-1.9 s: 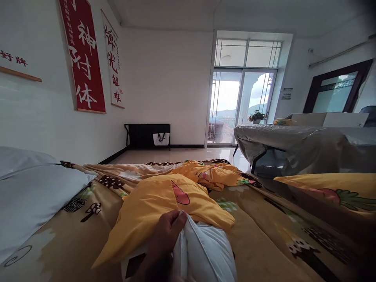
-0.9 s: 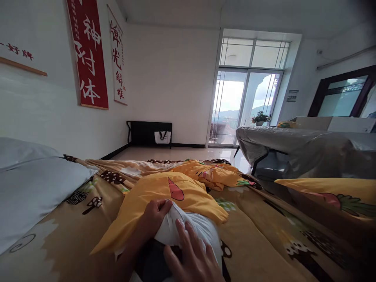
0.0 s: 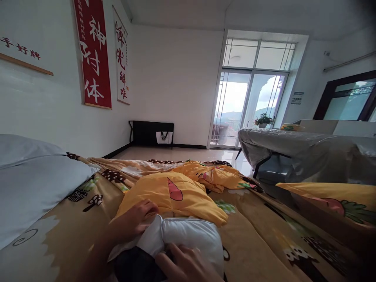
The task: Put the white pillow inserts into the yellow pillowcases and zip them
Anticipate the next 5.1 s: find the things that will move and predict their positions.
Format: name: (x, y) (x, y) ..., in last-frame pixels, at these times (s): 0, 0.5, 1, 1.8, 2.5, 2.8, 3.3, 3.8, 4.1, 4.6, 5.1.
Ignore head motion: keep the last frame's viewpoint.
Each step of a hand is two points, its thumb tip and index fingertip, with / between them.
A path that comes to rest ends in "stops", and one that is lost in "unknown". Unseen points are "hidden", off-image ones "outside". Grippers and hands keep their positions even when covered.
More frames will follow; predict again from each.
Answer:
white pillow insert: (173, 247) (169, 249) (167, 251) (170, 256) (170, 251) (172, 251) (181, 236) (177, 239) (173, 244) (175, 244) (181, 238)
yellow rabbit-and-carrot pillowcase: (167, 196) (164, 194) (164, 194) (162, 198) (160, 192) (159, 192) (156, 185) (158, 185) (157, 188) stops
left hand: (153, 223)/(158, 215) (151, 212)/(152, 215) (151, 215)/(152, 215) (146, 209)/(150, 204) (157, 200)/(160, 196) (164, 209)/(164, 210) (145, 204)/(150, 205) (149, 193)/(153, 192) (147, 207)/(154, 194) (150, 190)/(155, 198) (156, 207)/(160, 210)
right hand: (163, 272)/(159, 261) (163, 276)/(155, 239) (168, 259)/(158, 232) (166, 270)/(155, 242) (175, 243)/(164, 223) (170, 237)/(161, 220) (194, 207)/(185, 192) (190, 212)/(181, 197) (185, 217)/(174, 202) (180, 228)/(168, 221) (186, 209)/(178, 205)

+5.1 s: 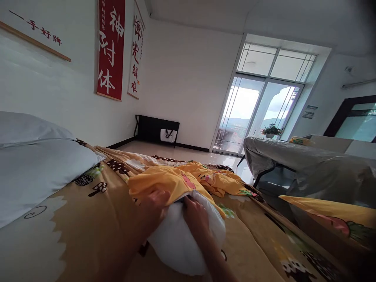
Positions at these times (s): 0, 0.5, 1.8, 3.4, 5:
white pillow insert: (182, 233) (187, 223) (191, 228) (193, 231) hidden
yellow rabbit-and-carrot pillowcase: (167, 183) (172, 176) (172, 181) (170, 191) (163, 191)
left hand: (163, 201)/(166, 205) (160, 193)/(163, 188) (163, 198)/(165, 204) (184, 211)/(187, 214) (171, 208)/(177, 189)
right hand: (188, 207)/(181, 202) (207, 199)/(202, 189) (187, 219)/(185, 194) (174, 218)/(172, 218) unknown

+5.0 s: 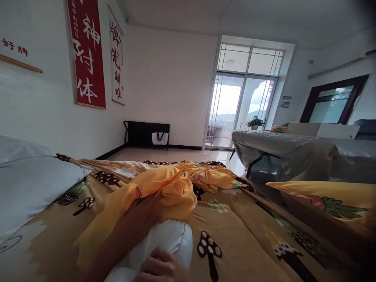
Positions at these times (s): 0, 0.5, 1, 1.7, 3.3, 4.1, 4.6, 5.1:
white pillow insert: hidden (159, 244) (160, 250) (154, 234) (209, 231) (211, 216) (200, 215) (190, 214)
yellow rabbit-and-carrot pillowcase: (150, 197) (151, 196) (148, 198) (146, 183) (220, 192) (212, 181) (206, 185) (197, 173)
left hand: (159, 214)/(164, 193) (151, 209)/(157, 202) (158, 210)/(159, 211) (137, 195)/(136, 195) (163, 214)/(167, 210) (162, 205)/(165, 202) (170, 219)/(178, 212) (156, 199)/(159, 200)

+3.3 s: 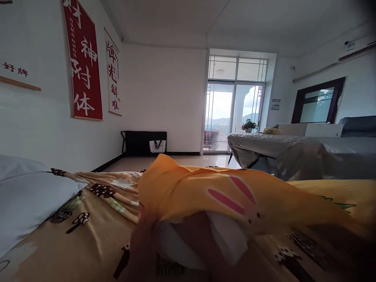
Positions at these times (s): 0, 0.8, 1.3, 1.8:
white pillow insert: (203, 239) (206, 223) (195, 223) (185, 223)
yellow rabbit-and-carrot pillowcase: (211, 197) (204, 187) (199, 192) (190, 180)
left hand: (156, 225)/(160, 220) (155, 215)/(159, 212) (163, 230)/(172, 221) (151, 210)/(153, 211)
right hand: (174, 216)/(174, 200) (162, 228)/(158, 214) unknown

